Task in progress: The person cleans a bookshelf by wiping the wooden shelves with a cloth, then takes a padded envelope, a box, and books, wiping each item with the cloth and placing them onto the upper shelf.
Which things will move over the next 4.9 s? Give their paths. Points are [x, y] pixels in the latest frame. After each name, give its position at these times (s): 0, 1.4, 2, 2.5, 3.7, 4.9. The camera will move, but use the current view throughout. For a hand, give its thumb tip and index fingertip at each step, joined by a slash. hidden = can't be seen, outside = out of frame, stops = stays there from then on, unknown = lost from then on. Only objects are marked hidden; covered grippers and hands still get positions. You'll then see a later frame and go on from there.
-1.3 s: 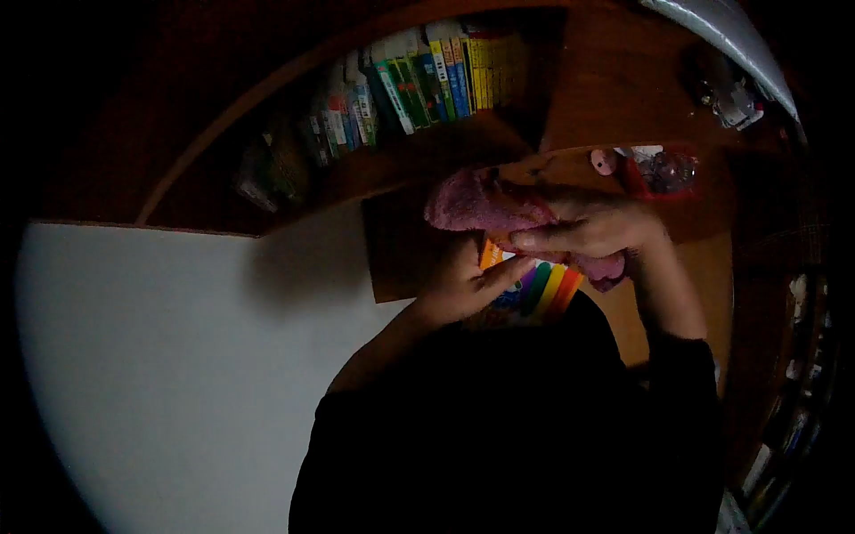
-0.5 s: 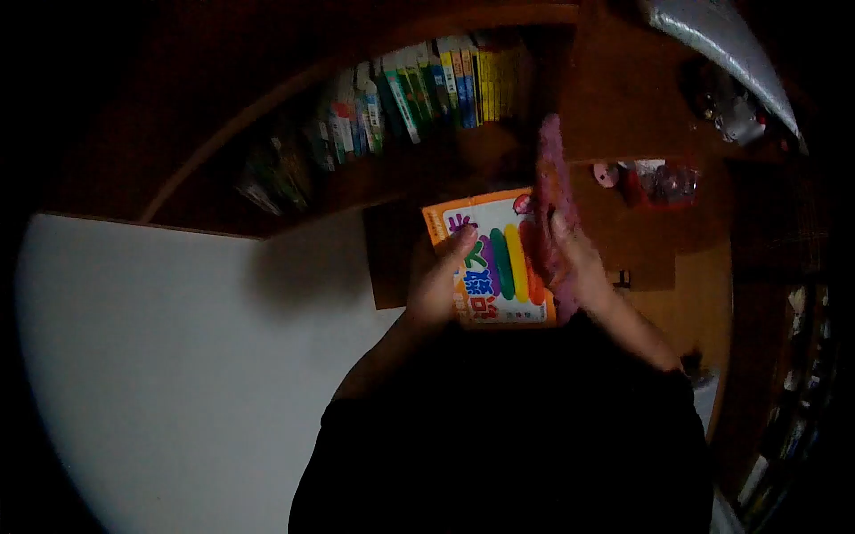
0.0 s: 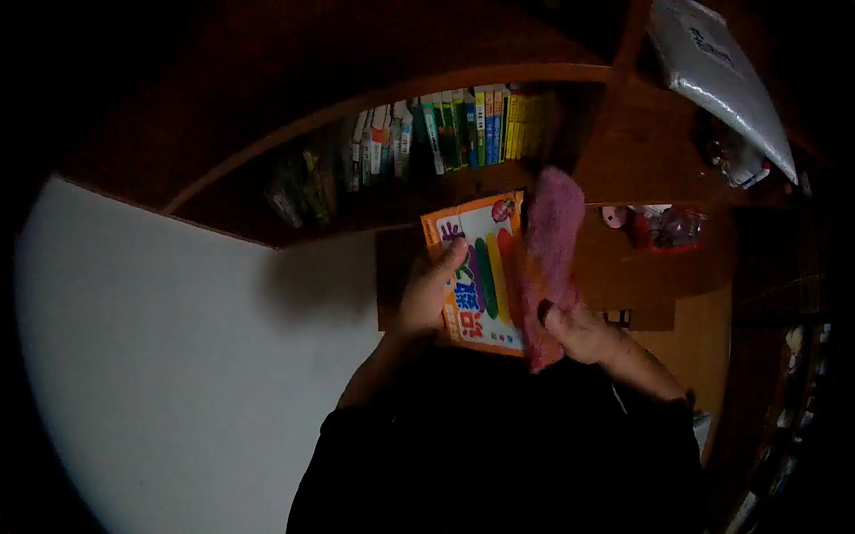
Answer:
pink cleaning cloth: [550, 260] [595, 256] [536, 328] [606, 265] [617, 351] [790, 330]
orange flashcard box: [481, 275] [523, 288] [486, 248] [508, 262] [534, 250] [782, 147]
left hand: [453, 238]/[469, 237] [494, 253]/[518, 247] [444, 235]/[485, 220] [440, 235]/[430, 205] [456, 287]/[449, 258] unknown
right hand: [535, 314]/[522, 274] [533, 321]/[526, 254] [503, 356]/[518, 279] [572, 270]/[567, 227] [550, 393]/[554, 315] unknown

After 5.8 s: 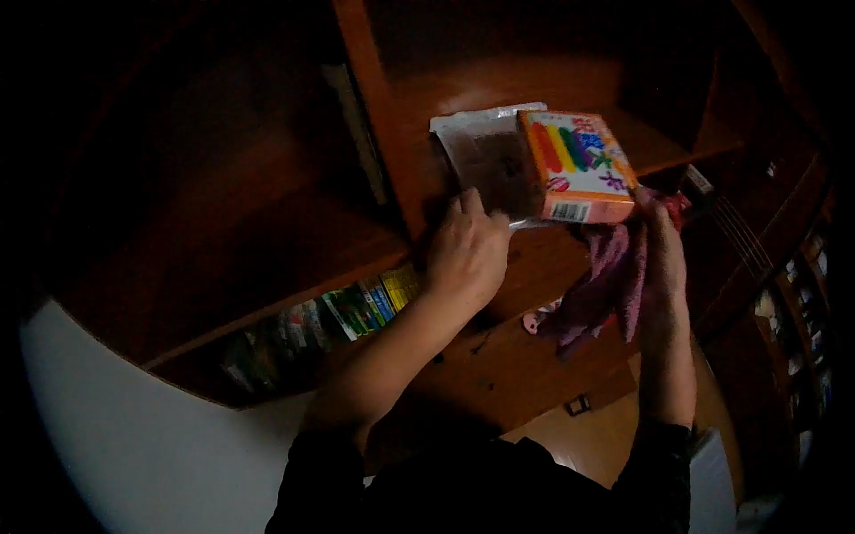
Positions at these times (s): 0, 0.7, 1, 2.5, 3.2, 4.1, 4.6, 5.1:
pink cleaning cloth: [608, 280] [639, 279] [617, 246] [615, 294] [572, 388] [503, 402] [494, 408] [514, 416]
orange flashcard box: [577, 163] [610, 150] [568, 127] [530, 168] stops
silver padded envelope: [486, 154] [524, 115] [643, 135] [555, 153] stops
left hand: [501, 230]/[486, 221] [580, 190]/[583, 179] [620, 218]/[618, 184] [221, 390]/[217, 380] [222, 355]/[218, 344] [225, 393]/[215, 377] [220, 373]/[217, 361] [224, 369]/[217, 357]
right hand: [645, 194]/[624, 191] [684, 186]/[661, 179] [640, 141]/[621, 141] [629, 245]/[620, 236] [575, 335]/[572, 337] [508, 358]/[498, 363] [487, 372]/[487, 369] [509, 382]/[506, 377]

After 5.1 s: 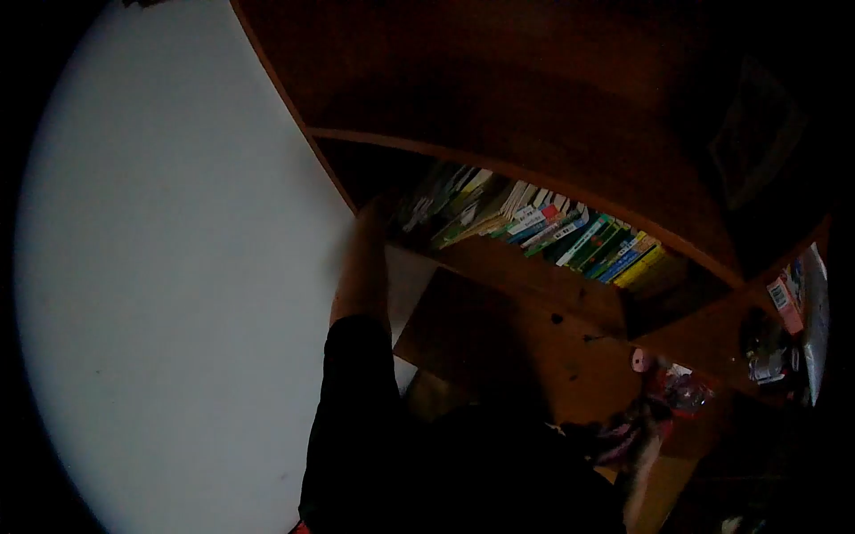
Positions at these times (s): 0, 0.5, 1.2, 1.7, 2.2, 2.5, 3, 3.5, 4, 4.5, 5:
pink cleaning cloth: [623, 435] [625, 428] [587, 372] [653, 342] [696, 396] [625, 372] [638, 360] [646, 355] [621, 398] [623, 420] [617, 389]
blue book with mountain cover: hidden hidden [404, 252] [595, 347] [629, 357] [640, 333] [622, 353] [621, 344] [625, 364] [641, 365] [623, 345]
left hand: [407, 187]/[407, 171] [406, 176]/[403, 163] [364, 286]/[365, 272] [566, 332]/[583, 336] [615, 319]/[648, 345] [620, 366]/[635, 357] [630, 337]/[644, 346] [623, 347]/[632, 350] [614, 344]/[634, 356] [623, 346]/[622, 328] [610, 332]/[641, 338]
right hand: [645, 410]/[645, 404] [642, 406]/[641, 403] [606, 361]/[596, 349] [632, 337]/[631, 326] [653, 424]/[652, 390] [583, 410]/[630, 365] [600, 395]/[613, 363] [601, 386]/[616, 357] [671, 362]/[651, 344] [639, 394]/[637, 373] [570, 446]/[578, 411]

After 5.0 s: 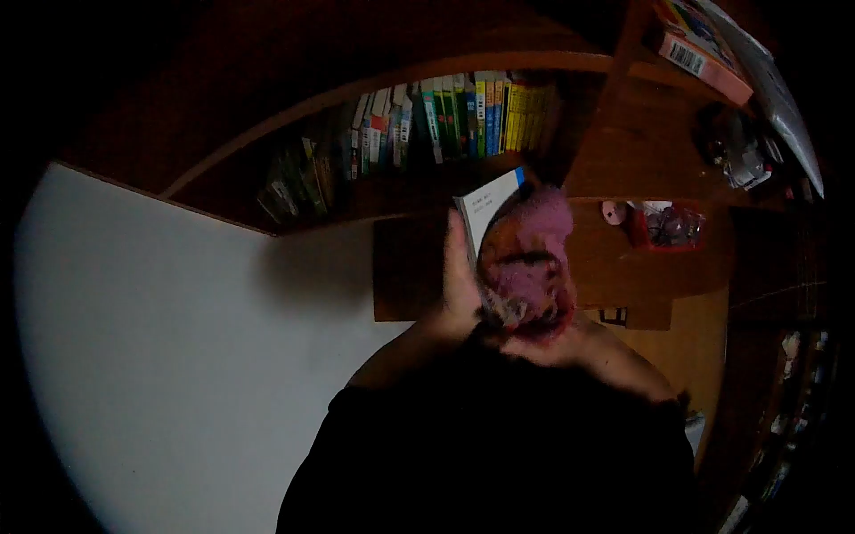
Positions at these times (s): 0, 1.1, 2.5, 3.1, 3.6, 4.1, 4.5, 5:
pink cleaning cloth: [528, 264] [527, 259] [568, 286] [569, 271] [549, 278] [572, 267] [598, 260] [645, 255]
blue book with mountain cover: [486, 214] [474, 213] [505, 215] [526, 210] [502, 204] [520, 203] [539, 225] [582, 271]
left hand: [448, 208]/[516, 193] [461, 240]/[519, 213] [471, 180]/[484, 170] [535, 253]/[529, 216] [529, 233]/[518, 194] [481, 189]/[527, 175] [538, 252]/[551, 212] [567, 303]/[579, 269]
right hand: [498, 353]/[491, 308] [492, 333]/[492, 279] [512, 324]/[508, 284] [520, 339]/[504, 313] [503, 311]/[508, 259] [546, 277]/[545, 235] [547, 288]/[569, 224] [602, 282]/[617, 222]

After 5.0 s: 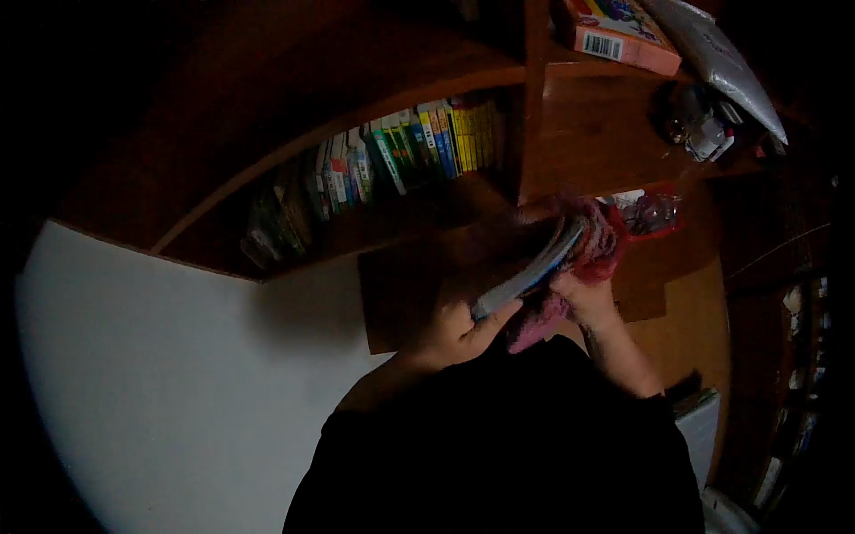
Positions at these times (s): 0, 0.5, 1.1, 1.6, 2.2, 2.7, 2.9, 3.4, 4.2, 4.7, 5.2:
pink cleaning cloth: [590, 247] [570, 253] [605, 259] [663, 260] [670, 255] [683, 268] [688, 193] [629, 153] [633, 251] [574, 285] [473, 278]
blue book with mountain cover: [528, 274] [545, 302] [547, 287] [593, 252] [620, 201] [649, 125] [645, 50] [612, 7] [640, 8] stops
yellow-green picture book: hidden hidden hidden hidden hidden hidden hidden hidden [247, 240] [211, 282] [372, 304]
left hand: [517, 306]/[524, 272] [520, 317]/[534, 288] [562, 287]/[552, 284] [584, 267]/[591, 257] [608, 205]/[614, 186] [631, 132]/[649, 120] [613, 224]/[628, 176] [499, 290]/[513, 269] [249, 251]/[233, 248] [194, 298]/[196, 292] [287, 310]/[295, 293]
right hand: [550, 280]/[559, 222] [537, 299]/[548, 250] [554, 299]/[574, 225] [626, 264]/[648, 222] [655, 244]/[662, 210] [710, 198]/[705, 167] [714, 106]/[701, 92] [656, 66]/[643, 51] [682, 235]/[668, 205] [612, 272]/[602, 247] [468, 283]/[465, 272]

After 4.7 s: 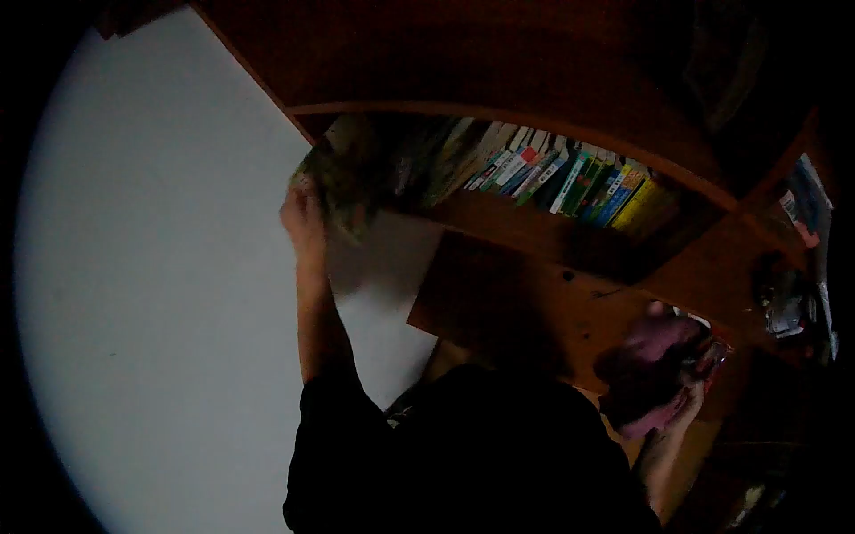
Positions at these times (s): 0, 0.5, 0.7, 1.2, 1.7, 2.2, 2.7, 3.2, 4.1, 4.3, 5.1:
pink cleaning cloth: [655, 371] [597, 323] [613, 324] [695, 354] [622, 302] [587, 332] [651, 314] [683, 330] [652, 341] [662, 342] [682, 339]
yellow-green picture book: [339, 180] [509, 298] [541, 303] [568, 293] [576, 307] [582, 255] [587, 295] [607, 335] [586, 347] [585, 343] [598, 337]
left hand: [313, 185]/[315, 179] [426, 257]/[436, 244] [458, 253]/[502, 249] [530, 251]/[573, 254] [577, 317]/[600, 311] [551, 273]/[585, 264] [543, 338]/[586, 309] [561, 341]/[596, 292] [575, 328]/[573, 324] [575, 321]/[578, 314] [588, 288]/[580, 229]
right hand: [688, 377]/[688, 354] [595, 326]/[590, 315] [591, 316]/[598, 301] [646, 368]/[651, 344] [586, 329]/[610, 299] [542, 382]/[548, 353] [612, 327]/[624, 304] [655, 316]/[670, 298] [618, 359]/[631, 325] [636, 358]/[647, 325] [651, 330]/[672, 308]

